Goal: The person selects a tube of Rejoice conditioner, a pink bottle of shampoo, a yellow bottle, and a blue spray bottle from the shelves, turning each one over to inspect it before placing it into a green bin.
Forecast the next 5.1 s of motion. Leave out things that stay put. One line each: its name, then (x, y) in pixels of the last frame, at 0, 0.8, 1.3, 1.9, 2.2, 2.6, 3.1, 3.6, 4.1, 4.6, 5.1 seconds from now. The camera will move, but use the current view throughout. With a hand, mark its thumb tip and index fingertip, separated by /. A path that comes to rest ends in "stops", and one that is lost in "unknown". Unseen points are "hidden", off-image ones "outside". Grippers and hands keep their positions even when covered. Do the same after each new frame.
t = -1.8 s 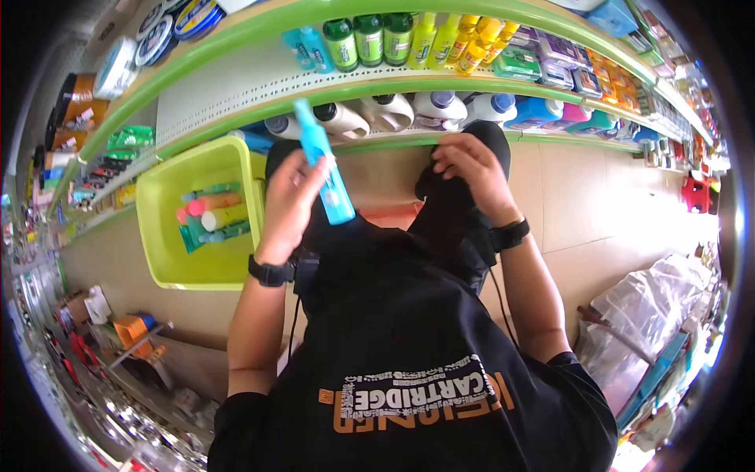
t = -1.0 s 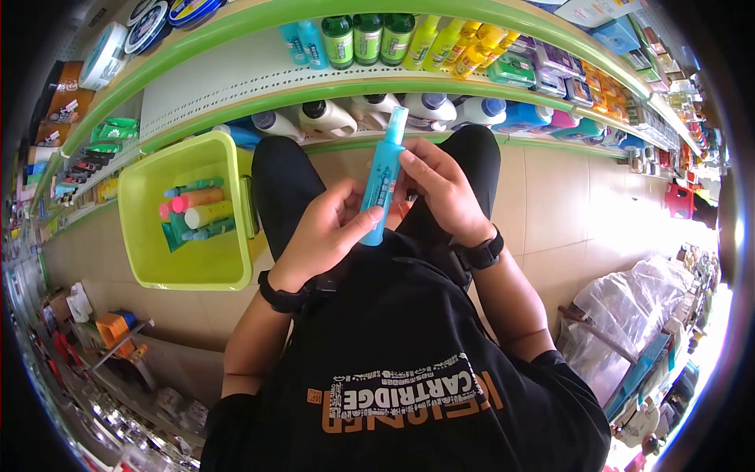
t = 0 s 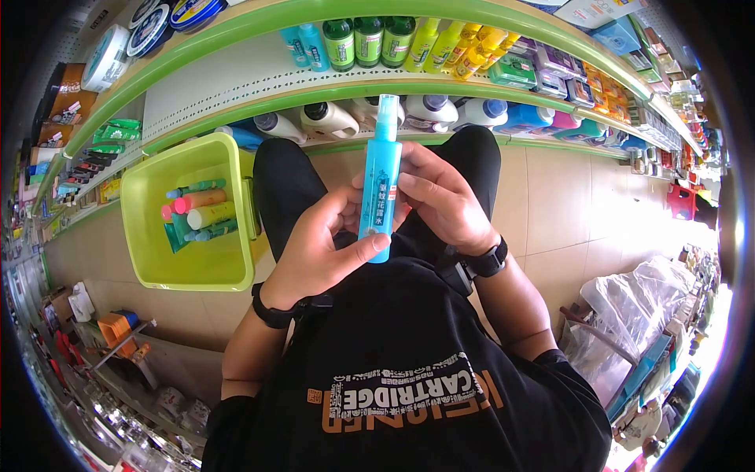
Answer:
blue spray bottle: (380, 183) (373, 189) (374, 195) (374, 193) (373, 192) (348, 217) (173, 199) hidden hidden hidden hidden
left hand: (390, 242)/(383, 195) (362, 223)/(371, 217) (374, 244)/(363, 229) (370, 242)/(370, 223) (376, 233)/(374, 222) (330, 208)/(330, 205) (155, 212)/(156, 211) (210, 197)/(204, 192) (214, 200)/(212, 198) (202, 163)/(196, 160) (297, 47)/(284, 27)
right hand: (403, 172)/(377, 159) (393, 193)/(374, 167) (395, 206)/(369, 169) (396, 207)/(368, 172) (372, 217)/(382, 188) (357, 244)/(373, 207) (432, 148)/(429, 136) (481, 131)/(472, 126) (471, 131)/(463, 126) (470, 131)/(462, 126) (475, 135)/(466, 131)

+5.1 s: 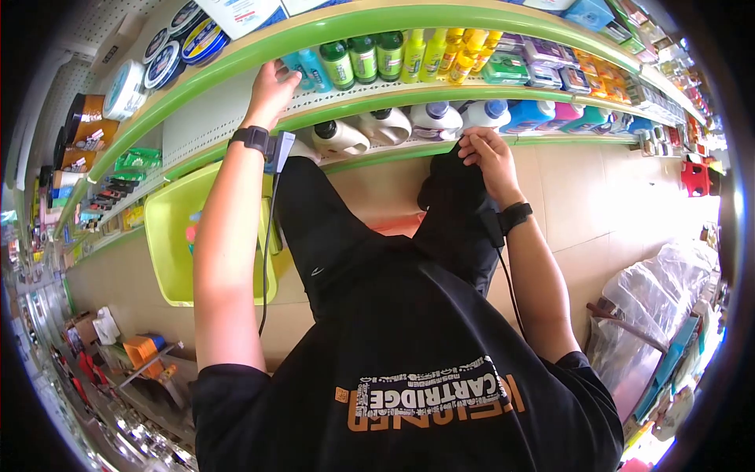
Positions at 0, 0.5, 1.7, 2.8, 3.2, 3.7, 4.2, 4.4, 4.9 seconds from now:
blue spray bottle: (296, 72) (286, 123) (392, 218) (388, 214) (389, 205) (379, 214) stops
left hand: (299, 71)/(285, 54) (290, 124)/(293, 127) (398, 257)/(399, 223) (387, 241)/(393, 220) (386, 238)/(382, 222) (374, 230)/(378, 214) (376, 233)/(379, 217) (373, 233)/(379, 216) (364, 229)/(380, 217)
right hand: (474, 135)/(466, 133) (471, 133)/(463, 132) (412, 186)/(374, 164) (402, 201)/(374, 168) (395, 204)/(377, 170) (394, 210)/(374, 178) (389, 215)/(373, 178) (388, 217)/(372, 182) (386, 211)/(370, 179)

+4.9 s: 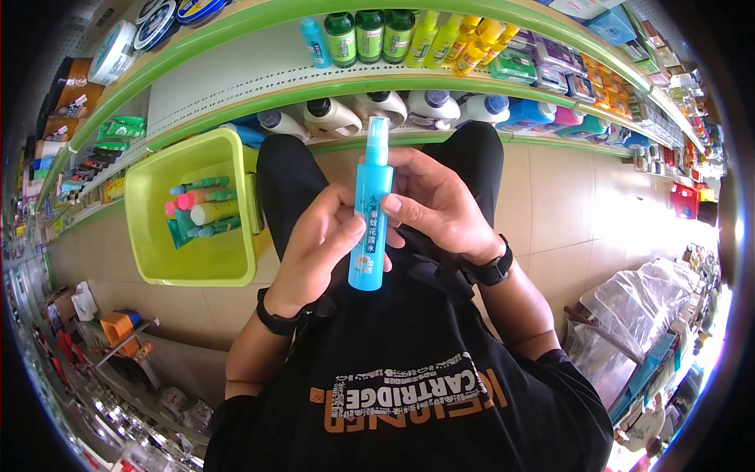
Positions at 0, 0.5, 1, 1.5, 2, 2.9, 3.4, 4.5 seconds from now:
blue spray bottle: (372, 206) (302, 185) (177, 175) (211, 183) (224, 191) hidden hidden (220, 194)
blue spray bottle: (316, 42) (316, 42) (316, 42) (316, 42) (316, 42) (316, 42) (310, 46) (389, 201)
left hand: (361, 218)/(377, 205) (317, 198)/(311, 168) (148, 182)/(147, 174) (208, 179)/(204, 174) (211, 191)/(214, 185) (305, 73)/(295, 45) (322, 49)/(312, 46) (384, 229)/(390, 205)
right hand: (386, 199)/(370, 162) (356, 223)/(346, 206) (392, 166)/(386, 146) (469, 135)/(462, 131) (462, 128)/(456, 127) (462, 130)/(458, 130) (472, 134)/(466, 134) (403, 162)/(382, 162)

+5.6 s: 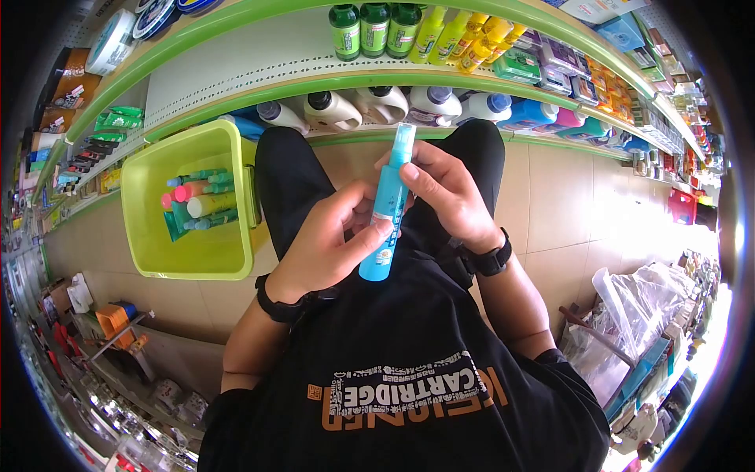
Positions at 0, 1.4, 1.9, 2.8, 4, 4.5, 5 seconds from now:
blue spray bottle: (388, 205) (384, 189) (380, 190) (380, 191) (388, 159) (380, 176) (386, 170)
left hand: (386, 225)/(392, 207) (384, 209)/(389, 194) (375, 200)/(391, 191) (377, 202)/(392, 193) (390, 180)/(392, 178) (364, 191)/(376, 181) (388, 206)/(370, 178)
right hand: (405, 169)/(384, 165) (405, 171)/(391, 150) (404, 176)/(387, 154) (401, 176)/(389, 155) (402, 153)/(395, 145) (404, 149)/(381, 130) (405, 154)/(384, 132)

